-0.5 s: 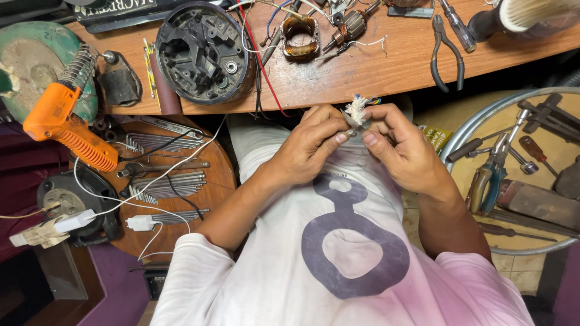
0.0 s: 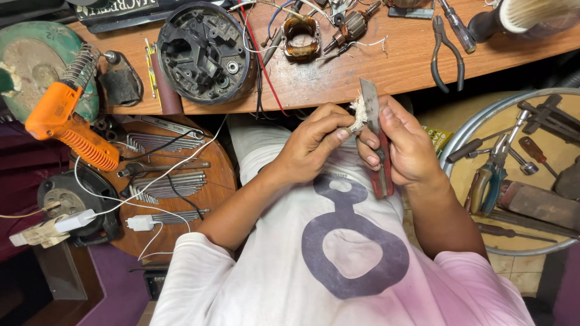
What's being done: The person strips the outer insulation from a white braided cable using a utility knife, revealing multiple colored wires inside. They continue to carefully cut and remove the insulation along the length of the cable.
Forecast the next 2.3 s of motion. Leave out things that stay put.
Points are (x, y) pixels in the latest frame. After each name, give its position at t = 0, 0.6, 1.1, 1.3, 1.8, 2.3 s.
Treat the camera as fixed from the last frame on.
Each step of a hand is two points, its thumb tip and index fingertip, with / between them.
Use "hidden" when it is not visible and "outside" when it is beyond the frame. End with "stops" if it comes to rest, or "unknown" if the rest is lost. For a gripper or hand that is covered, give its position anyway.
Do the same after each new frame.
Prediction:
white braided cable: (359, 116) (362, 115) (355, 110) (352, 107) (344, 103) (338, 104)
red-handled utility knife: (378, 140) (389, 120) (408, 117) (398, 120) (372, 131) (370, 120)
left hand: (346, 130)/(362, 126) (352, 133)/(358, 129) (345, 125)/(350, 122) (344, 122)/(348, 117) (340, 117)/(344, 112) (347, 115)/(331, 120)
right hand: (385, 111)/(365, 114) (367, 117)/(367, 117) (372, 119)/(375, 108) (392, 118)/(377, 86) (370, 133)/(356, 116) (365, 122)/(357, 106)

